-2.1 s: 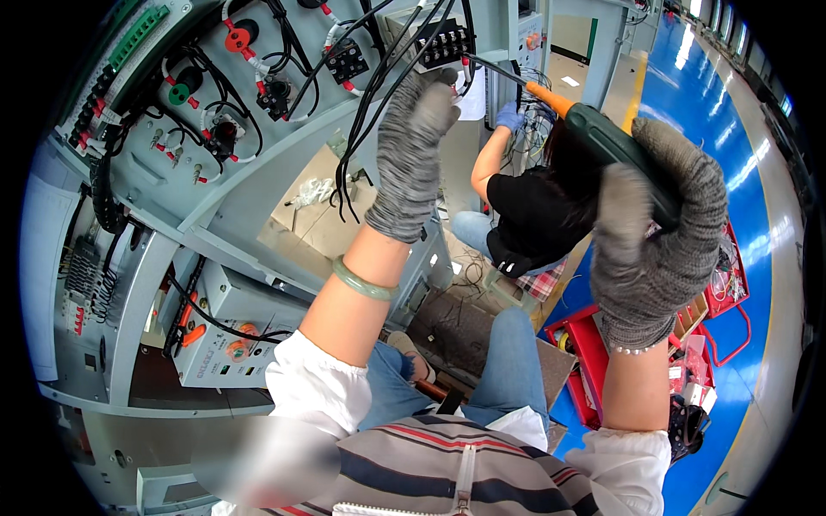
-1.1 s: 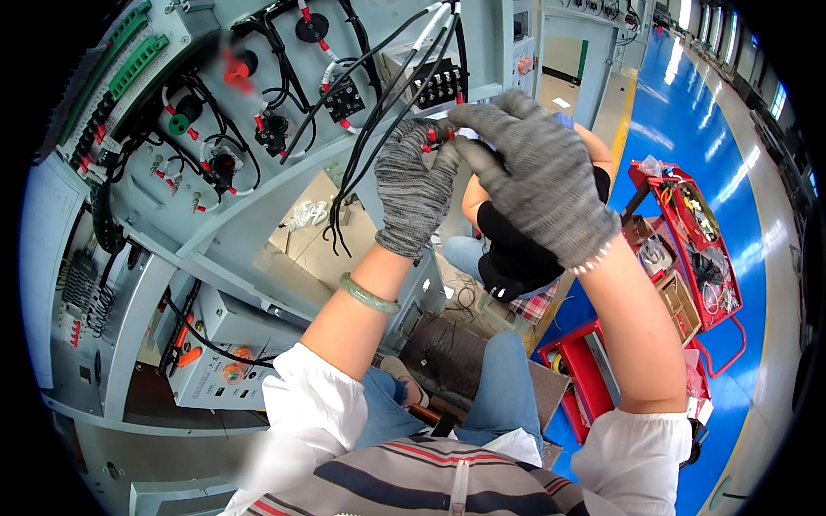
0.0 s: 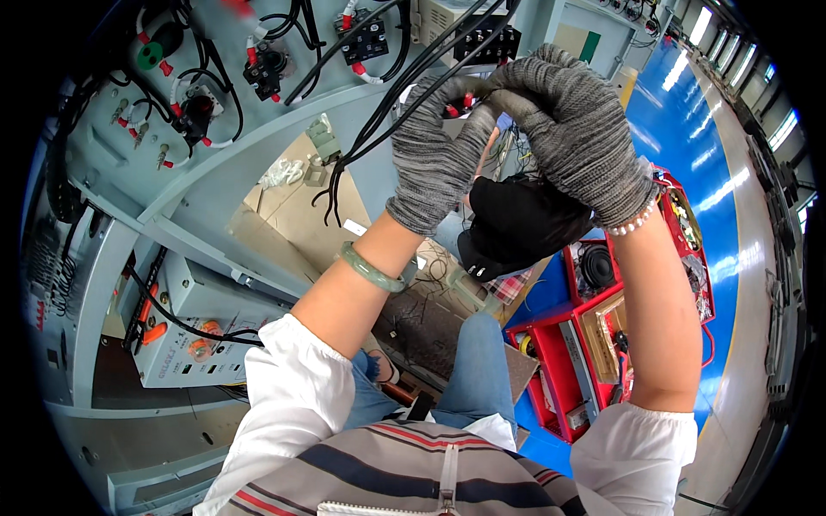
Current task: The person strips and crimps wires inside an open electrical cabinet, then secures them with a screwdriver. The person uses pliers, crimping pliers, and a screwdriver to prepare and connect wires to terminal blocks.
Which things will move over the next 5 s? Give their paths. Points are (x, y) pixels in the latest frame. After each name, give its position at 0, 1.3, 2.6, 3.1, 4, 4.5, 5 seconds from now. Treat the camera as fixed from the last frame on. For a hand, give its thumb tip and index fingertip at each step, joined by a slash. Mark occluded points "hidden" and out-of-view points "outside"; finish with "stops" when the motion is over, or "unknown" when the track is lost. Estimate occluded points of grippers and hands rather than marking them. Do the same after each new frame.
green and orange screwdriver: hidden (551, 146) (558, 162) (561, 221) (648, 178) (636, 172) (621, 162)
short black wires with red terminals: (460, 104) (462, 87) (450, 100) (441, 102) (449, 102) (447, 101) (442, 99)
left hand: (482, 109)/(471, 92) (504, 96)/(486, 91) (501, 88)/(484, 85) (493, 85)/(483, 82) (493, 82)/(487, 82) (490, 80)/(481, 84) (485, 75)/(476, 78)
right hand: (500, 99)/(493, 82) (524, 47)/(538, 46) (531, 53)/(531, 60) (597, 177)/(592, 142) (682, 290)/(707, 264) (654, 270)/(718, 207) (631, 258)/(714, 200)

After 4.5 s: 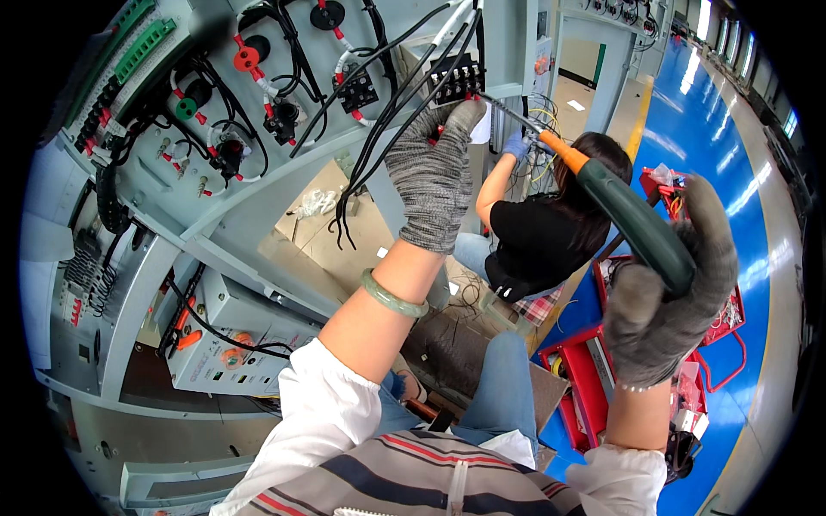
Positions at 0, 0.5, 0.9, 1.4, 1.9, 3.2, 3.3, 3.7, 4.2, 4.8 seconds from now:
green and orange screwdriver: (581, 166) (563, 161) (563, 155) (559, 151) (550, 158) (629, 182) (642, 182) (628, 184) (582, 120) (477, 100)
short black wires with red terminals: (440, 130) (436, 129) (437, 129) (428, 122) (455, 123) (461, 122) (462, 122) (434, 130) stops
left hand: (471, 108)/(467, 112) (467, 104)/(462, 107) (467, 104)/(462, 107) (449, 97)/(456, 92) (430, 80)/(455, 72) (466, 108)/(464, 101) (462, 101)/(465, 100) (477, 120)/(461, 117) (473, 121)/(460, 118) (468, 119)/(455, 115)
right hand: (614, 258)/(676, 184) (592, 249)/(667, 176) (596, 244)/(649, 172) (596, 248)/(653, 184) (587, 243)/(590, 195) (692, 229)/(659, 202) (698, 229)/(658, 200) (681, 231)/(644, 201) (537, 149)/(528, 156) (471, 118)/(485, 94)

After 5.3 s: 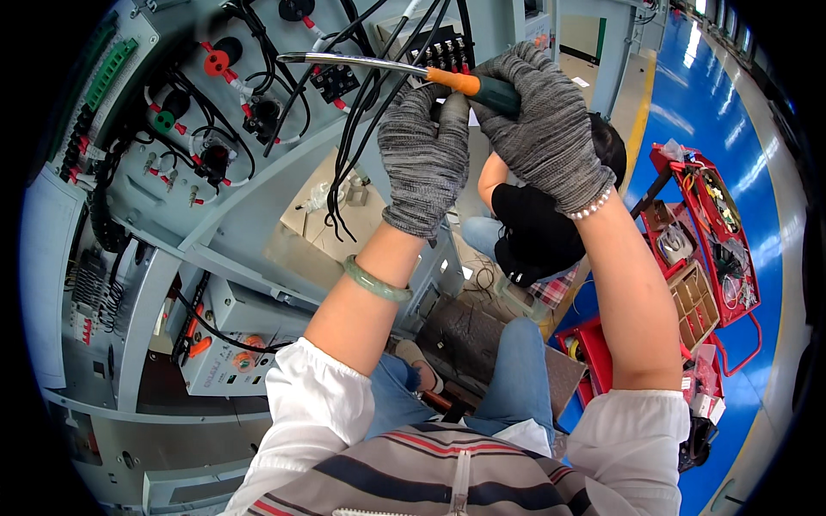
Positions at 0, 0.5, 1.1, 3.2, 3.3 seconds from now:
green and orange screwdriver: (475, 86) (481, 82) (484, 80) (547, 167) (548, 168)
left hand: (464, 98)/(451, 92) (468, 94)/(457, 85) (472, 97)/(461, 89) (441, 81)/(425, 23) (440, 82)/(424, 25)
right hand: (475, 109)/(483, 71) (476, 109)/(487, 70) (491, 103)/(497, 77) (595, 243)/(597, 165) (584, 247)/(590, 172)

